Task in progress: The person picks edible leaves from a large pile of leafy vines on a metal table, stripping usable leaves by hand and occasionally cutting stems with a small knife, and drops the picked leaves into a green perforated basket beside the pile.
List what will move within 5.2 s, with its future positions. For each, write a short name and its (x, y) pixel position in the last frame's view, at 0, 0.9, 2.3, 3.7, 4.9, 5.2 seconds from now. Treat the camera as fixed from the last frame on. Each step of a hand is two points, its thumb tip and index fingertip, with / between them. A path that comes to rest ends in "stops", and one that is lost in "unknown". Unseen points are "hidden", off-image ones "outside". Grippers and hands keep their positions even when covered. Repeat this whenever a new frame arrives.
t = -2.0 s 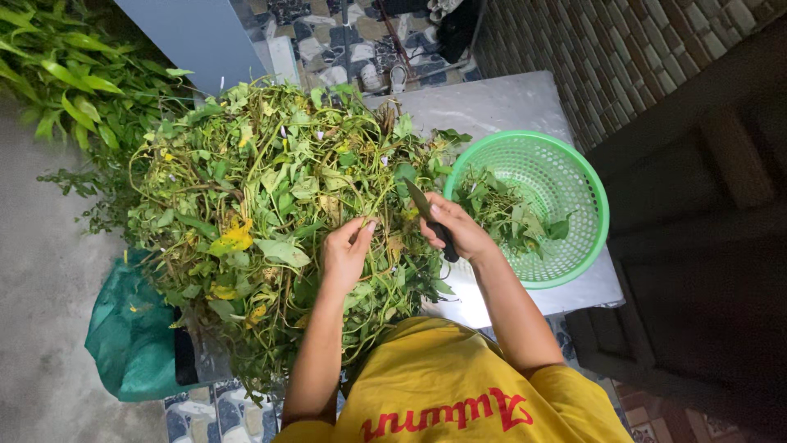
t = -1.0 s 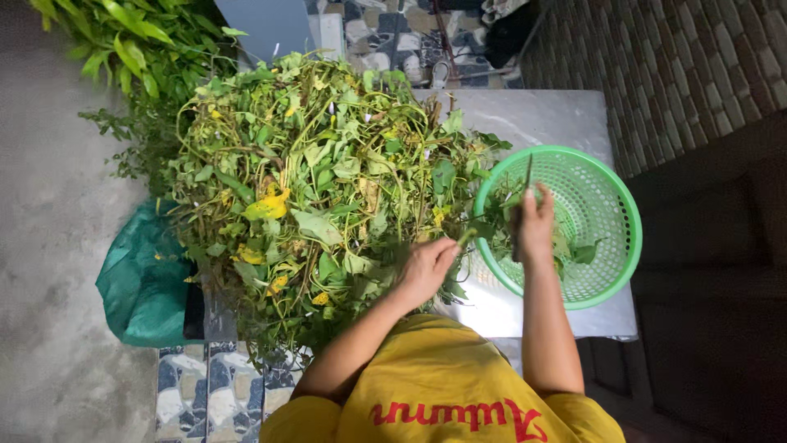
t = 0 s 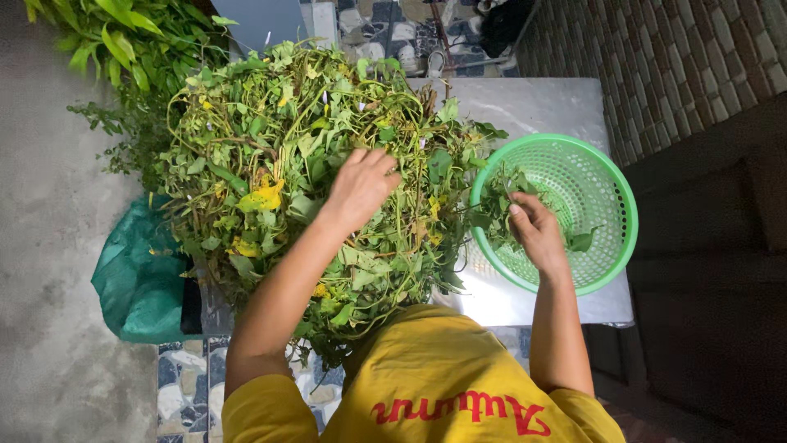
small black-handled knife: (514, 212) (468, 210) (523, 188) (491, 194) (475, 208) (474, 203)
leafy green vine stem: hidden (448, 163) (477, 183) (446, 190) (453, 208) (453, 204)
left hand: (384, 183)/(393, 179) (425, 155)/(419, 154) (443, 203)/(443, 198) (419, 209)/(428, 211) (436, 219)/(442, 219) (433, 217)/(437, 212)
right hand: (512, 208)/(509, 197) (455, 218)/(478, 177) (528, 179)/(525, 167) (494, 189)/(486, 191) (470, 212)/(470, 187) (478, 207)/(479, 190)

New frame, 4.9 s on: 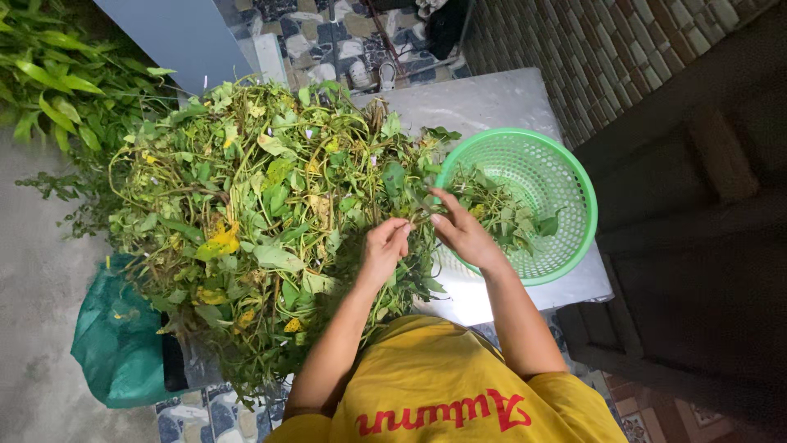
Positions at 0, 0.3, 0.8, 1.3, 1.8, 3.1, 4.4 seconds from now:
small black-handled knife: (440, 212) (439, 208) (507, 190) (416, 228) (463, 204) (487, 180) (432, 210)
left hand: (406, 229)/(412, 228) (403, 228)/(406, 222) (412, 236)/(415, 234) (399, 224)/(404, 225) (407, 236)/(407, 232) (398, 230)/(400, 235) (268, 167)/(269, 164)
right hand: (436, 217)/(432, 193) (443, 210)/(441, 193) (496, 172)/(507, 165) (422, 239)/(416, 208) (463, 195)/(464, 185) (482, 181)/(502, 162) (427, 200)/(414, 187)

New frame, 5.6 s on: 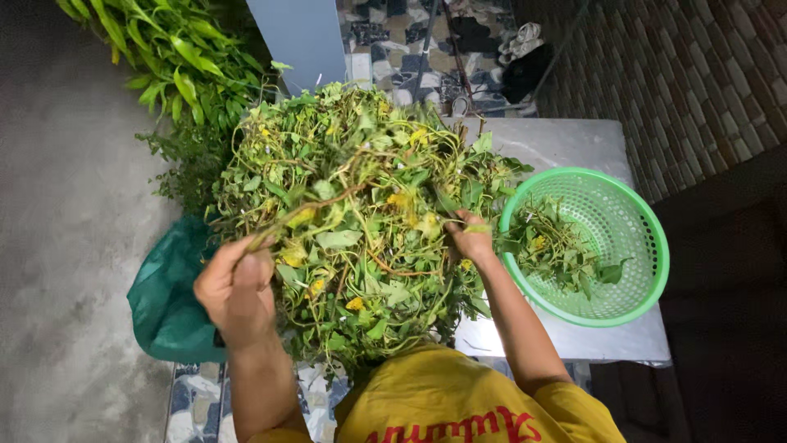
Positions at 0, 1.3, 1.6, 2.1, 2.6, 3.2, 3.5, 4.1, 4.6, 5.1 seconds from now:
small black-handled knife: (451, 214) (513, 228) (525, 216) (486, 205) (504, 179) (546, 172) (488, 194) (495, 197) (497, 220) (495, 235)
leafy green vine stem: hidden hidden hidden hidden (488, 169) (494, 160) (453, 148) (435, 193) (463, 212) (460, 192)
left hand: (255, 258)/(263, 239) (435, 219)/(438, 198) (410, 241)/(415, 226) (365, 276)/(373, 253) (393, 254)/(402, 212) (471, 163)/(479, 164) (421, 116)/(434, 107) (401, 231)/(399, 159) (451, 222)/(452, 187) (444, 196)/(446, 194)
right hand: (443, 220)/(448, 217) (495, 233)/(495, 214) (511, 213)/(513, 200) (472, 199)/(479, 190) (483, 179)/(486, 180) (517, 178)/(519, 174) (471, 202)/(478, 207) (471, 215)/(476, 213) (476, 233)/(479, 228) (495, 217)/(494, 184)

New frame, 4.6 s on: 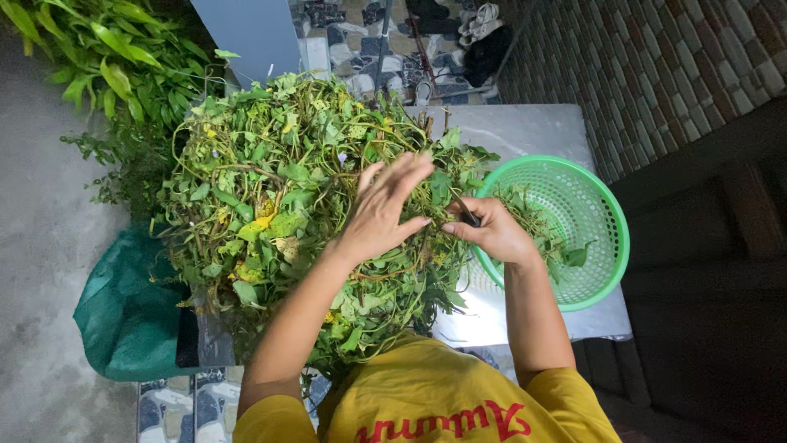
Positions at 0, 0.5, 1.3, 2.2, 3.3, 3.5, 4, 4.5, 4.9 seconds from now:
small black-handled knife: (467, 213) (466, 230) (496, 207) (470, 221) (465, 208) (494, 197) (525, 215) (504, 220) (501, 214)
leafy green vine stem: (433, 207) (429, 187) (448, 225) hidden hidden hidden hidden hidden hidden
brown vine stem: hidden hidden hidden (424, 215) (428, 214) (449, 215) (450, 208) (463, 203) (463, 203)
left hand: (422, 220)/(420, 184) (412, 192)/(414, 189) (421, 239)/(419, 241) (405, 217)/(395, 211) (420, 217)/(420, 212) (429, 227)/(427, 225) (426, 225)/(419, 233) (414, 232)/(381, 185) (427, 227)/(419, 209)
right hand: (447, 228)/(450, 222) (466, 212)/(463, 177) (502, 189)/(498, 187) (469, 234)/(475, 218) (463, 221)/(472, 198) (492, 210)/(505, 192) (512, 216)/(531, 186) (495, 218)/(494, 203) (504, 216)/(498, 202)

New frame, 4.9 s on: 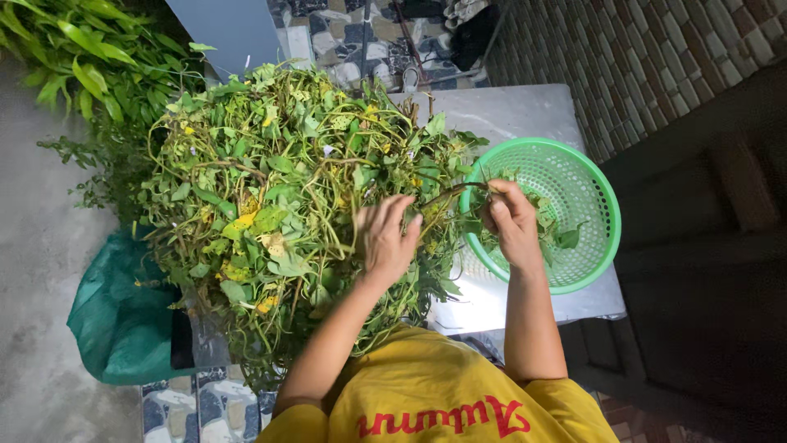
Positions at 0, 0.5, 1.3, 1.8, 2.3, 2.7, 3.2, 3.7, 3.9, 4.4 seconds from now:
small black-handled knife: (492, 199) (505, 201) (454, 201) (432, 213) (409, 234) (413, 237) (445, 194) (437, 199) (427, 197) (393, 172)
brown vine stem: (453, 190) (452, 235) hidden hidden hidden hidden hidden hidden hidden hidden
left hand: (417, 215)/(408, 198) (435, 245)/(433, 242) (288, 190)/(305, 189) (352, 224)/(368, 218) (369, 232)/(379, 222) (354, 225)/(366, 208) (323, 225)/(339, 215) (294, 235)/(306, 220) (286, 241)/(307, 242) (293, 255)/(310, 252)
right hand: (494, 201)/(488, 187) (500, 187)/(502, 180) (435, 199)/(442, 206) (415, 228)/(411, 220) (384, 254)/(384, 242) (386, 254)/(386, 240) (426, 201)/(434, 177) (420, 205)/(437, 185) (409, 196)/(416, 177) (375, 176)/(378, 169)

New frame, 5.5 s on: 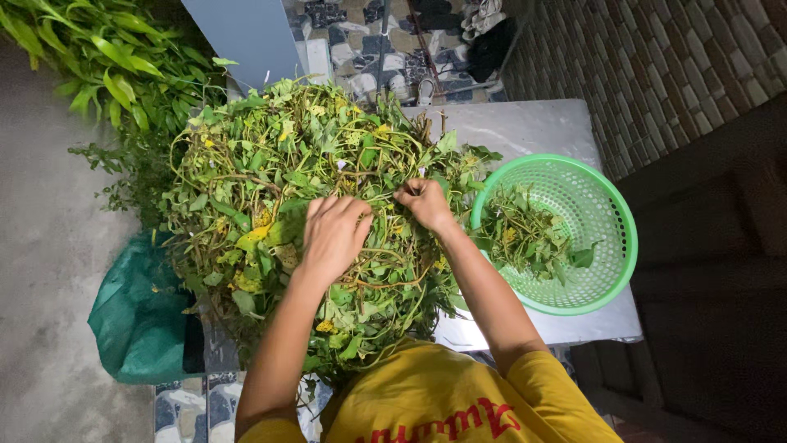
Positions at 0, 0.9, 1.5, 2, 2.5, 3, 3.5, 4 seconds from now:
small black-handled knife: (411, 190) (524, 152) (529, 162) (511, 166) (523, 119) (486, 88) (432, 216) (463, 212)
thin brown leafy vine: (386, 197) (464, 169) (477, 124) (473, 188) (490, 163) (430, 159) hidden hidden
left hand: (368, 218)/(364, 213) (435, 191)/(434, 178) (451, 132)/(455, 139) (383, 190)/(377, 190) (372, 213)/(369, 216) (350, 199)/(347, 197) (383, 203)/(379, 204) (420, 241)/(422, 236)
right hand: (394, 193)/(402, 200) (498, 156)/(504, 155) (500, 169)/(505, 165) (492, 179)/(491, 176) (505, 108)/(500, 122) (496, 92)/(480, 92) (435, 204)/(426, 179) (461, 212)/(459, 204)

